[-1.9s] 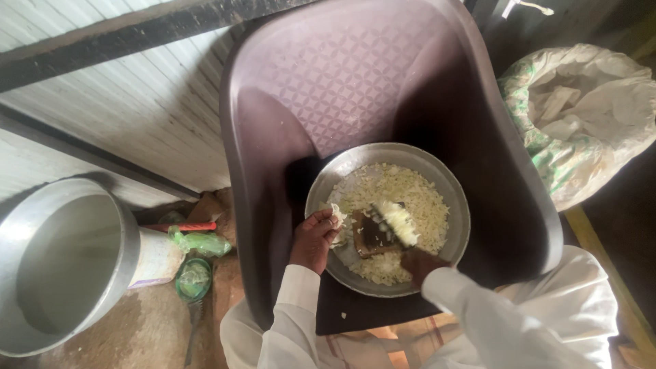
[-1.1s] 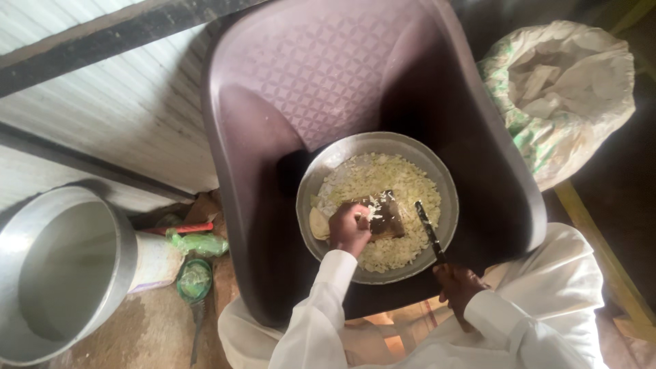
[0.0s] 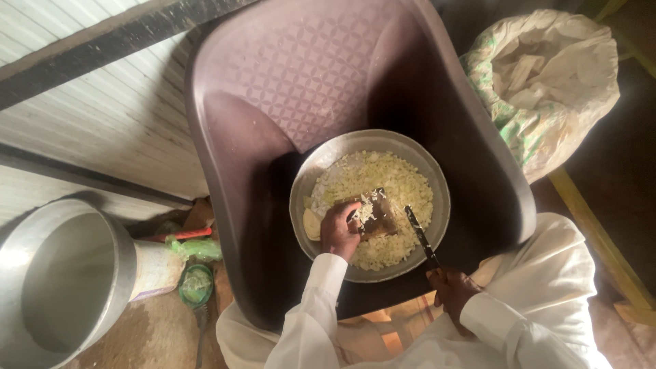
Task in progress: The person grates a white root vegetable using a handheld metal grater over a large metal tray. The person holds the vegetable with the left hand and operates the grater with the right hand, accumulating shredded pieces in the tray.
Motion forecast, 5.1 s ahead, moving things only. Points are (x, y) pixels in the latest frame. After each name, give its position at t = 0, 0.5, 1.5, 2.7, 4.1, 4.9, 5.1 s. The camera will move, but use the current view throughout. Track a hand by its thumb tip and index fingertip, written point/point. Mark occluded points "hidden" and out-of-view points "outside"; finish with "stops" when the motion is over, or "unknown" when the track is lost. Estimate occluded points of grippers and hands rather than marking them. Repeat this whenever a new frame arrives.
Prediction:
long dark-bladed knife: (425, 246) (432, 247) (433, 253) (437, 246) (386, 220) (379, 219) (380, 228)
left hand: (352, 220)/(358, 203) (389, 273)/(355, 241) (393, 264)/(390, 233) (378, 247)/(383, 241) (351, 213)/(354, 190) (357, 220)/(357, 204) (352, 223)/(355, 204)
right hand: (429, 274)/(431, 285) (435, 274)/(437, 284) (433, 282)/(430, 286) (437, 276)/(435, 283) (388, 244)/(392, 254) (383, 249)/(394, 246) (391, 260)/(400, 259)

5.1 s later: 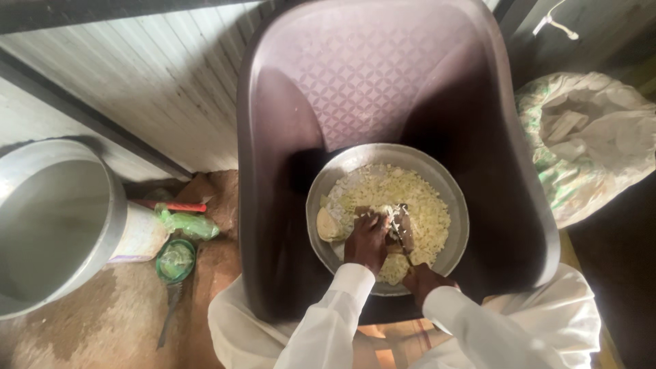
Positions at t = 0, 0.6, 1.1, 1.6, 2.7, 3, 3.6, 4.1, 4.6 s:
handful of white vegetable shreds: (387, 219) (387, 222) (383, 220) (383, 222) (377, 224) (377, 223) (378, 226) stops
left hand: (379, 232)/(386, 215) (382, 231)/(383, 216) (375, 242)/(381, 215) (379, 233)/(381, 218) (374, 231)/(376, 223) (372, 230)/(378, 223) (372, 231)/(375, 228) stops
right hand: (408, 278)/(415, 279) (403, 265)/(407, 273) (415, 282)/(425, 283) (400, 267)/(404, 276) (398, 271)/(401, 278) (397, 276)/(410, 273) (401, 272)/(408, 280) (398, 278)/(412, 277) (402, 273)/(410, 281)

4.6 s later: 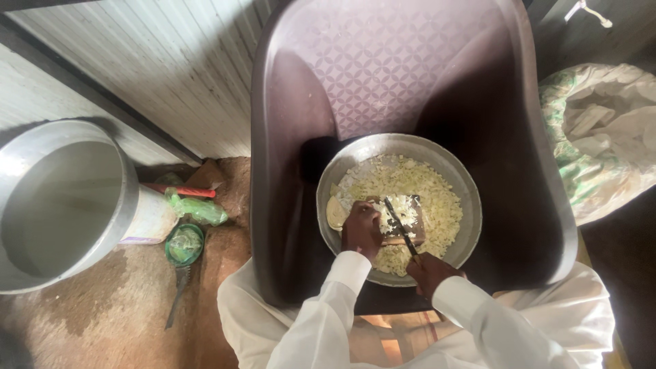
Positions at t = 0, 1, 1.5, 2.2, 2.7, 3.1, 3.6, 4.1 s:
long dark-bladed knife: (403, 233) (398, 230) (392, 230) (426, 239) (436, 242) (413, 236) (397, 235) (392, 233)
handful of white vegetable shreds: (382, 218) (379, 217) (376, 213) (398, 205) (403, 205) (386, 209) (378, 212) (374, 211)
left hand: (375, 219)/(379, 219) (370, 221)/(371, 200) (376, 218)/(375, 216) (390, 203)/(399, 193) (388, 196)/(398, 194) (372, 213)/(380, 205) (373, 210)/(376, 207) (373, 215)/(372, 211)
right hand: (408, 263)/(415, 272) (403, 260)/(407, 270) (396, 259)/(401, 265) (433, 274)/(436, 283) (443, 283)/(443, 287) (418, 271)/(420, 279) (401, 266)/(403, 275) (398, 265)/(407, 268)

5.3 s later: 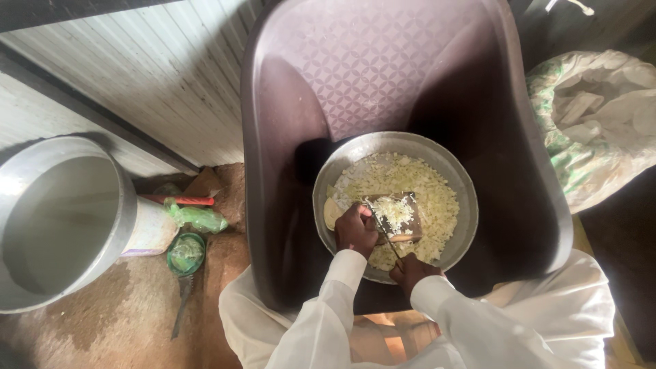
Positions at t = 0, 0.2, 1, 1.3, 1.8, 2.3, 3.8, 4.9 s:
long dark-bladed knife: (386, 238) (386, 238) (416, 235) (413, 238) (419, 237) (415, 240) (418, 236) (460, 237)
handful of white vegetable shreds: (371, 213) (372, 212) (397, 217) (398, 214) (396, 217) (397, 222) (396, 214) (434, 187)
left hand: (371, 219)/(367, 216) (371, 219)/(367, 215) (397, 223)/(399, 215) (402, 226)/(399, 222) (394, 220)/(397, 215) (394, 224)/(395, 217) (389, 220)/(395, 210) (433, 197)/(443, 170)
right hand: (392, 269)/(406, 266) (396, 272)/(407, 268) (415, 264)/(418, 269) (413, 266)/(416, 273) (423, 266)/(422, 274) (416, 271)/(422, 279) (423, 272)/(428, 270) (463, 267)/(463, 279)

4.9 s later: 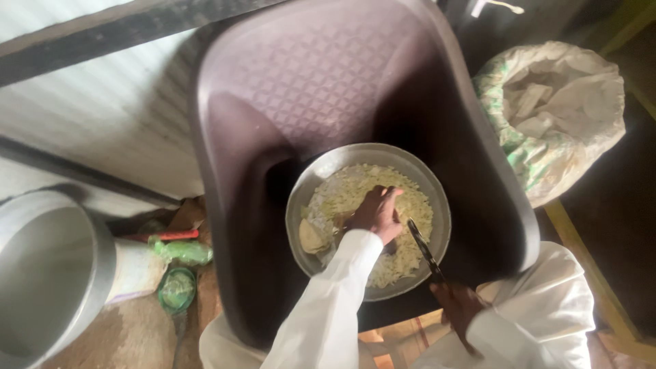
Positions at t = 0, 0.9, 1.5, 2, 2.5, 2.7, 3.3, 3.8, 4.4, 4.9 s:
long dark-bladed knife: (427, 254) (449, 258) (449, 260) (448, 259) (451, 258) (451, 258) (454, 260) (448, 255) (444, 255) (442, 253)
handful of white vegetable shreds: (392, 210) (402, 182) (387, 182) hidden hidden hidden hidden hidden hidden hidden
left hand: (392, 220)/(398, 191) (408, 184)/(411, 175) (390, 173)/(393, 175) (403, 211)/(415, 199) (403, 179)/(395, 182) (402, 210)/(413, 193) (403, 281)/(408, 264) (357, 284)/(367, 275) (384, 288)/(342, 254) (373, 276)/(345, 261)
right hand: (433, 286)/(437, 297) (452, 292)/(448, 304) (451, 292)/(452, 309) (452, 292)/(450, 307) (452, 291)/(451, 307) (452, 292)/(451, 304) (450, 292)/(447, 302) (444, 290)/(440, 296) (442, 289)/(438, 295) (442, 289)/(436, 292)

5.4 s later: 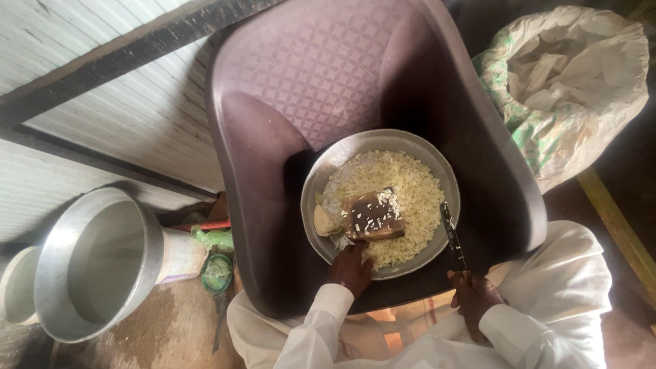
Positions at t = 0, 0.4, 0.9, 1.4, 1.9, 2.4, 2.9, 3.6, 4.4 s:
long dark-bladed knife: (453, 240) (453, 243) (453, 245) (457, 245) (455, 243) (457, 244) (457, 242) (456, 240) (402, 220)
left hand: (371, 262)/(366, 244) (384, 269)/(377, 244) (373, 260)/(370, 245) (386, 268)/(381, 252) (366, 269)/(372, 257) (358, 269)/(370, 259) (363, 264)/(365, 250) (372, 212)/(377, 202) (370, 227)/(381, 209)
right hand: (453, 278)/(452, 283) (454, 280)/(452, 286) (454, 282)/(449, 281) (457, 281)/(451, 282) (454, 280)/(452, 285) (459, 278)/(456, 283) (456, 277)/(455, 284) (456, 277)/(452, 281) (402, 248)/(405, 256)

